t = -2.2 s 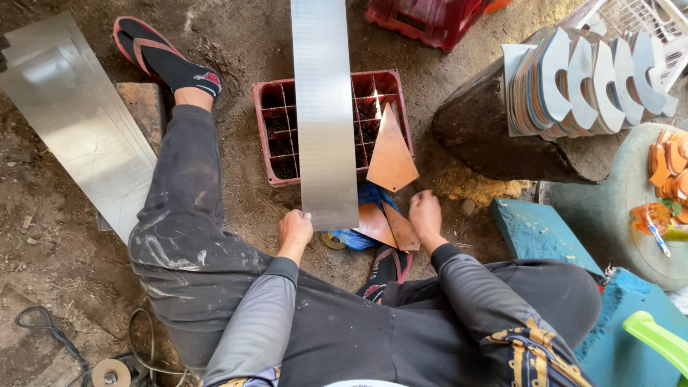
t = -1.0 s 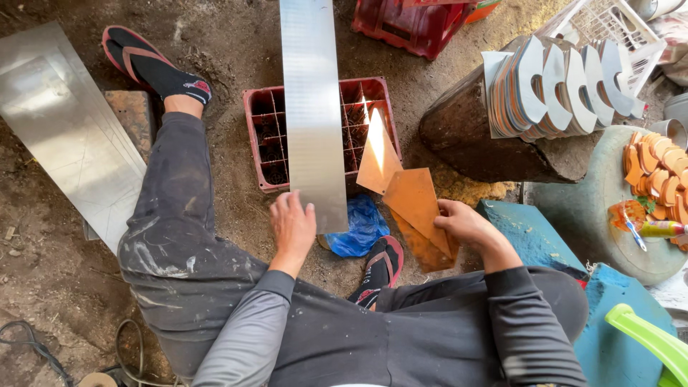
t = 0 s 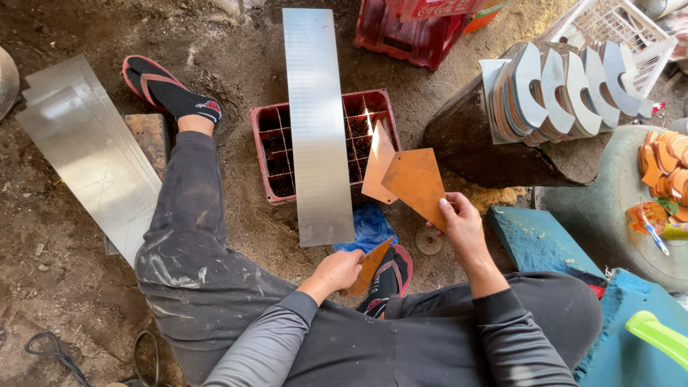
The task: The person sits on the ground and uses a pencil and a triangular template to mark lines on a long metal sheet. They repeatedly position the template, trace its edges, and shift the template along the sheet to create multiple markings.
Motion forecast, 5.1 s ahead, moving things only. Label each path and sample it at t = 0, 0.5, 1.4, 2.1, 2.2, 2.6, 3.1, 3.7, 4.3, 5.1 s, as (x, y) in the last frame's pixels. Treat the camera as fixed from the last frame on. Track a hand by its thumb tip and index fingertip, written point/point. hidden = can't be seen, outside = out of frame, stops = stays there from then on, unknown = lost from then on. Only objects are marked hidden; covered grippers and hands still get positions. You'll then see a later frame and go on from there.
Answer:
light orange kite-shaped template: (378, 168) (378, 168) (378, 168) (378, 168) (378, 168) (378, 168) (311, 214) (304, 221) (303, 215) (303, 214)
orange kite-shaped template: (417, 183) (408, 194) (326, 220) (404, 242) (365, 248) stops
brownish orange template with holes: (368, 269) (372, 231) (356, 243) (356, 243) (356, 243) hidden hidden hidden hidden hidden
yellow pencil: hidden (434, 193) (361, 195) (424, 212) (431, 214) (415, 181) (362, 208) (338, 192) (337, 187) (337, 184)
left hand: (358, 265)/(360, 256) (371, 246)/(372, 231) (312, 228)/(313, 226) (310, 223)/(295, 215) (306, 223)/(292, 217) (300, 224)/(296, 223) (300, 223)/(294, 216) (307, 232)/(297, 212) stops
right hand: (443, 199)/(436, 198) (434, 206)/(434, 205) (357, 218)/(358, 208) (421, 224)/(423, 225) (414, 217)/(419, 218) (404, 182)/(402, 184) (348, 220)/(350, 217) (330, 227)/(336, 203) (331, 222)/(334, 199) (332, 222)/(334, 198)

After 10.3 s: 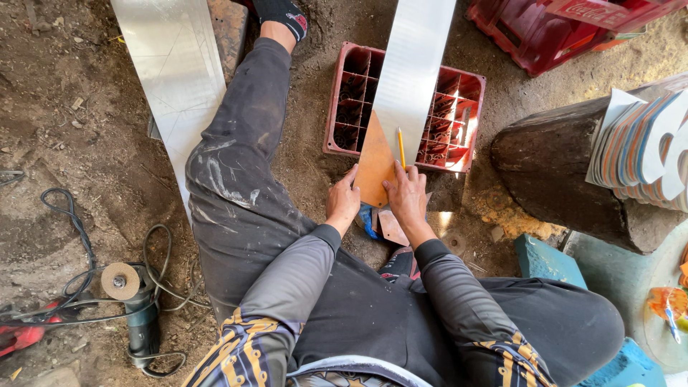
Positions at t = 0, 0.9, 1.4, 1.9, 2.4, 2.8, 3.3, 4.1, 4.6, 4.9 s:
yellow pencil: (401, 149) (399, 145) (397, 127) (388, 119) (423, 197) (419, 205) (413, 204) (388, 221) (386, 221) (382, 218)
left hand: (358, 188)/(356, 163) (372, 183)/(378, 133) (374, 162)/(376, 131) (371, 185)/(376, 139) stops
right hand: (385, 185)/(397, 162) (388, 180)/(398, 159) (405, 142)/(402, 126) (399, 136)/(393, 121) (435, 209)/(425, 200) (425, 225)/(425, 210) (417, 223)/(417, 210) (395, 238)/(394, 224) (394, 237)/(392, 223) (391, 234)/(389, 222)

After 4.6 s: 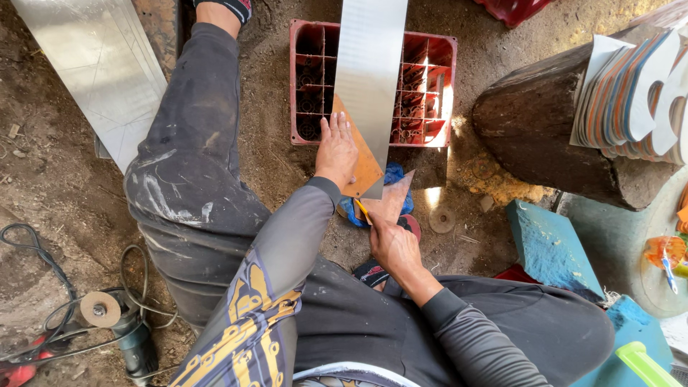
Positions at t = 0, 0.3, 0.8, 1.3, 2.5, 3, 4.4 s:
light orange kite-shaped template: (359, 159) (360, 159) (355, 158) (348, 156) (407, 125) (372, 128) (356, 124)
yellow pencil: (364, 212) (360, 209) (345, 215) (387, 179) (430, 151) (389, 153) (372, 152)
left hand: (346, 180)/(345, 119) (348, 180)/(347, 120) (348, 182)/(346, 121) (344, 177)/(318, 163) (328, 154)/(310, 147) (320, 168)/(307, 165) (358, 168)/(346, 123)
right hand: (374, 228)/(371, 213) (370, 225)/(368, 213) (361, 232)/(364, 226) (377, 190)/(378, 188) (412, 157)/(408, 158) (377, 166)/(377, 162) (365, 165)/(367, 168)

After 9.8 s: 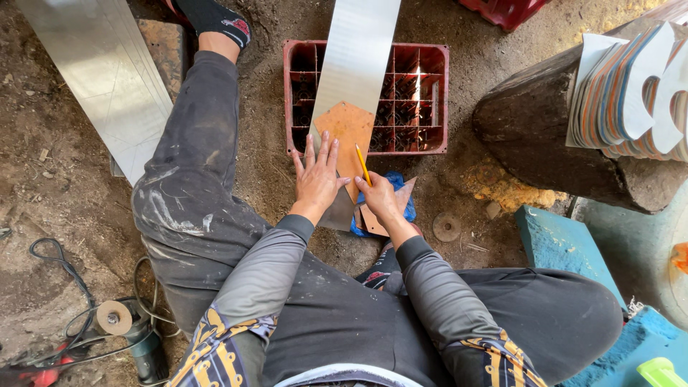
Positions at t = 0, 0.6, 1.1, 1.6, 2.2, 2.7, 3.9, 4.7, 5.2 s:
yellow pencil: (363, 164) (361, 166) (370, 175) (357, 182) (360, 177) (357, 176) (366, 128) (316, 110) (344, 82)
left hand: (348, 182)/(335, 138) (348, 181)/(333, 139) (346, 181)/(332, 139) (345, 180)/(333, 138) (346, 179)/(333, 136) (346, 180)/(333, 136) (338, 167)/(331, 139) stops
right hand: (357, 178)/(362, 183) (356, 178)/(359, 180) (361, 189)/(361, 183) (356, 193)/(356, 192) (356, 189)/(360, 188) (356, 188)/(363, 194) (376, 145)/(376, 134) (334, 98)/(323, 100) (359, 77)/(361, 76)

